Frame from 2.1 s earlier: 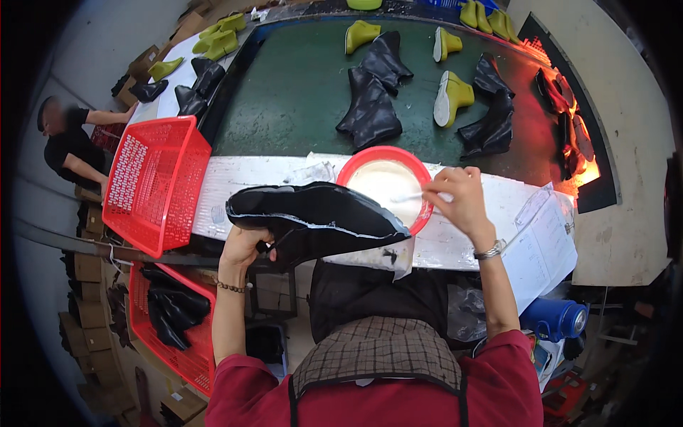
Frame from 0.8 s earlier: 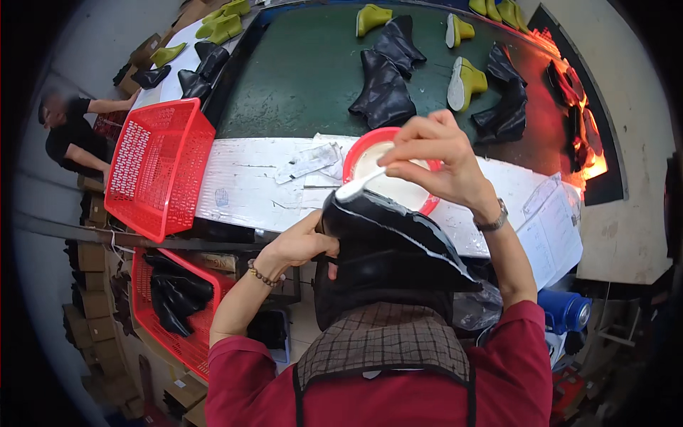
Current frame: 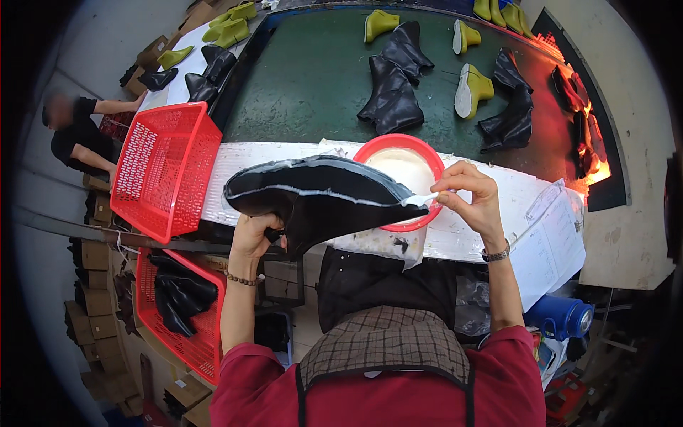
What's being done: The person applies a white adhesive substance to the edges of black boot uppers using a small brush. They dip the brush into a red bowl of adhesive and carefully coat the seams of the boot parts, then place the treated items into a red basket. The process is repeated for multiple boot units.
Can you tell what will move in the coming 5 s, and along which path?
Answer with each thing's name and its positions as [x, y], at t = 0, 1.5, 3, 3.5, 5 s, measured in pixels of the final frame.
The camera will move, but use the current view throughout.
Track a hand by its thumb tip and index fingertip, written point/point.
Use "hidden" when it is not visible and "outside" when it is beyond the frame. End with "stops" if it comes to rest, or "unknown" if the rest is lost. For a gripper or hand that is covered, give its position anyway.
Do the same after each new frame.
black boot upper: [315, 201] [343, 53] stops
black boot upper: [190, 292] [190, 292] [175, 312] [175, 303] [266, 184]
small white and purple brush: [432, 197] [453, 192] [456, 180] [456, 182] [451, 185]
left hand: [276, 223]/[279, 210] [320, 129]/[320, 114] [173, 282]/[166, 293] [166, 296]/[148, 302] [244, 221]/[250, 213]
right hand: [439, 195]/[438, 187] [481, 182]/[474, 187] [476, 175]/[467, 173] [474, 179]/[465, 180] [475, 179]/[463, 185]

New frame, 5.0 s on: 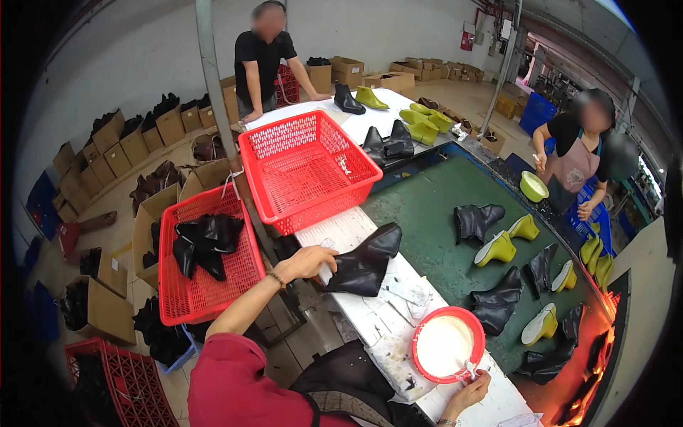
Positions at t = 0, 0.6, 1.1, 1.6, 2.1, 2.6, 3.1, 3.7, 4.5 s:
black boot upper: [363, 264] [371, 261] [368, 258] [415, 358] [414, 353] [423, 356] [437, 344] [403, 290] [402, 291]
small white and purple brush: [468, 369] [470, 370] [468, 386] [470, 316] [464, 365] [467, 365] [464, 366] [463, 364] [476, 376]
left hand: [322, 268]/[331, 268] [388, 276]/[375, 230] [373, 254]/[369, 215] [402, 345]/[414, 337] [406, 340]/[405, 334] [417, 351]/[418, 347] [426, 332]/[430, 323] [402, 280]/[402, 254] [355, 308]/[376, 280]
right hand: [488, 375]/[475, 375] [488, 375]/[476, 375] [497, 380]/[480, 384] [437, 329]/[440, 323] [468, 372]/[472, 368] [473, 373]/[476, 366] [466, 372]/[472, 365] [468, 367]/[470, 365] [476, 384]/[479, 380]

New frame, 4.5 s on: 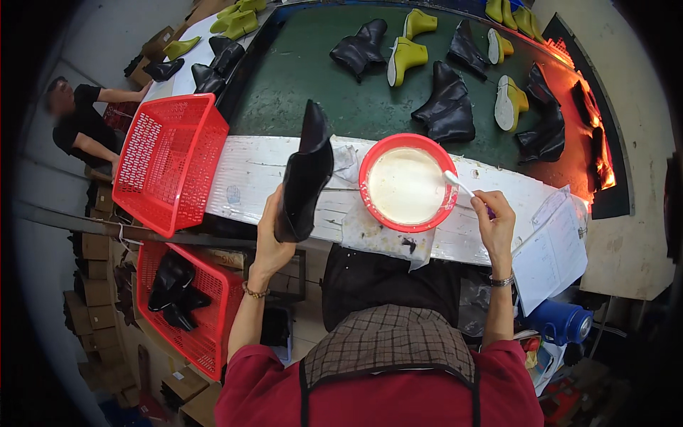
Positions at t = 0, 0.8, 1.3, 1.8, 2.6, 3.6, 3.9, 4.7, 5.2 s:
black boot upper: [305, 176] [333, 197] [354, 197] [380, 152] [364, 131] [334, 206] [323, 203] [336, 217] [362, 233]
small white and purple brush: [467, 191] [435, 158] [444, 160] [432, 172] [398, 208] [410, 169] [431, 180] [418, 172] [400, 169]
left hand: [295, 224]/[285, 185] [304, 243]/[302, 224] [323, 238]/[308, 194] [350, 205]/[340, 167] [350, 180]/[327, 143] [266, 247]/[295, 214] [257, 246]/[286, 211] [282, 256]/[304, 217] [296, 265]/[325, 242]
right hand: [474, 200]/[474, 194] [454, 165]/[458, 156] [457, 169]/[460, 159] [448, 182]/[451, 169] [422, 212]/[423, 198] [434, 174]/[433, 160] [439, 184]/[441, 174] [435, 174]/[435, 164] [421, 168]/[416, 158]

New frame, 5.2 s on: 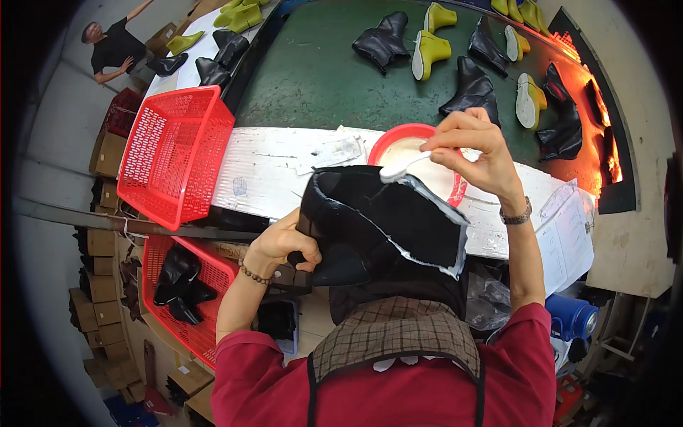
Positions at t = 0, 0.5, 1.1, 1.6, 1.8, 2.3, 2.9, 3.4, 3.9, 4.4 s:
black boot upper: [374, 226] [374, 217] [359, 76] [371, 86] stops
small white and purple brush: [412, 161] [419, 153] [479, 182] [483, 184] [482, 184] [487, 184] [490, 190] stops
stained white rag: [338, 154] [338, 154] [338, 154] [338, 154] [338, 154] [326, 171] [297, 184] [298, 185] [351, 285] [358, 275]
left hand: [306, 259]/[336, 236] [312, 251]/[340, 216] [344, 104]/[340, 82] [322, 139]/[313, 122] [332, 180]/[319, 159] [330, 167]/[324, 161] [327, 185]/[319, 179] [327, 176]/[322, 170] [365, 276]/[361, 267] [364, 269]/[356, 268]
right hand: [433, 160]/[429, 150] [437, 152]/[434, 141] [501, 175]/[492, 169] [506, 173]/[508, 169] [501, 186]/[501, 186] [502, 198]/[493, 203] outside [338, 28]/[285, 7] [401, 165]/[366, 106] outside

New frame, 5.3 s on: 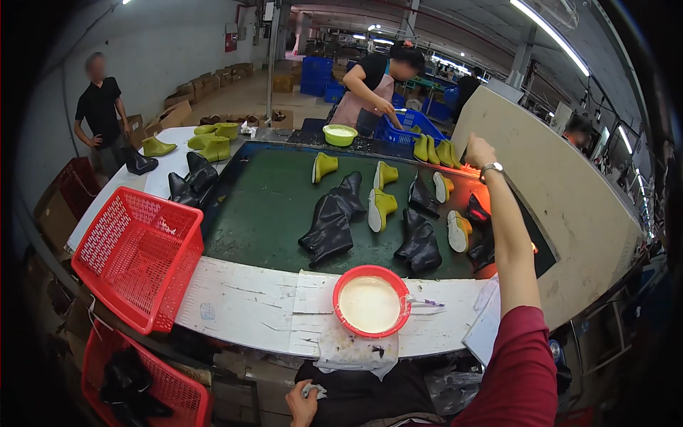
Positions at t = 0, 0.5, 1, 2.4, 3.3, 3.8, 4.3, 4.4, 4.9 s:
stained white rag: [314, 392] [301, 386] [297, 381] [288, 380] [302, 382] [352, 372] [288, 383] [286, 390] [273, 302]
left hand: [319, 389]/[312, 380] [302, 381]/[296, 376] [296, 375]/[291, 369] [272, 381]/[267, 369] [290, 374]/[283, 356] [293, 399]/[296, 400] [292, 396]/[296, 393] [284, 395]/[288, 391] [309, 373]/[299, 370]
right hand: [472, 148]/[473, 141] [368, 105]/[351, 81] [362, 93]/[358, 72] unknown

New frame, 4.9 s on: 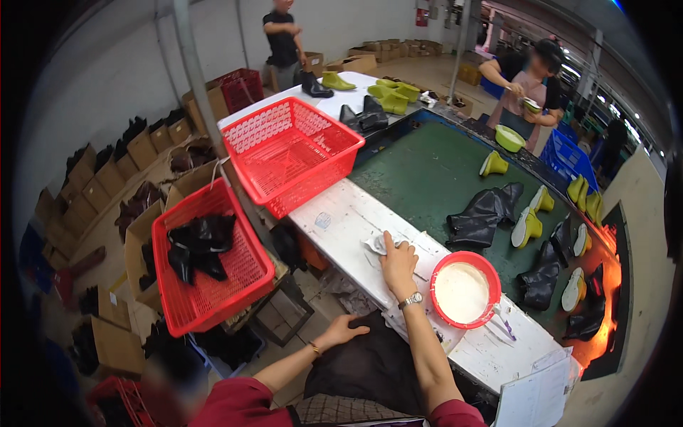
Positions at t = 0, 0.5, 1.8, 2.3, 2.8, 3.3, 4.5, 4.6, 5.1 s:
left hand: [365, 325]/[359, 318] [367, 313]/[362, 316] [363, 341]/[361, 328] [346, 336]/[349, 334] [344, 330]/[344, 327] [316, 312]/[318, 309] [394, 325]/[387, 319] [395, 324]/[387, 319] [344, 321]/[337, 329]
right hand: [387, 255]/[388, 231] [367, 309]/[361, 304] [509, 204]/[517, 158] [522, 109]/[519, 81] [517, 180]/[511, 140] [450, 388]/[451, 388] [432, 352]/[429, 359] [432, 354]/[430, 360] [438, 372]/[444, 368]

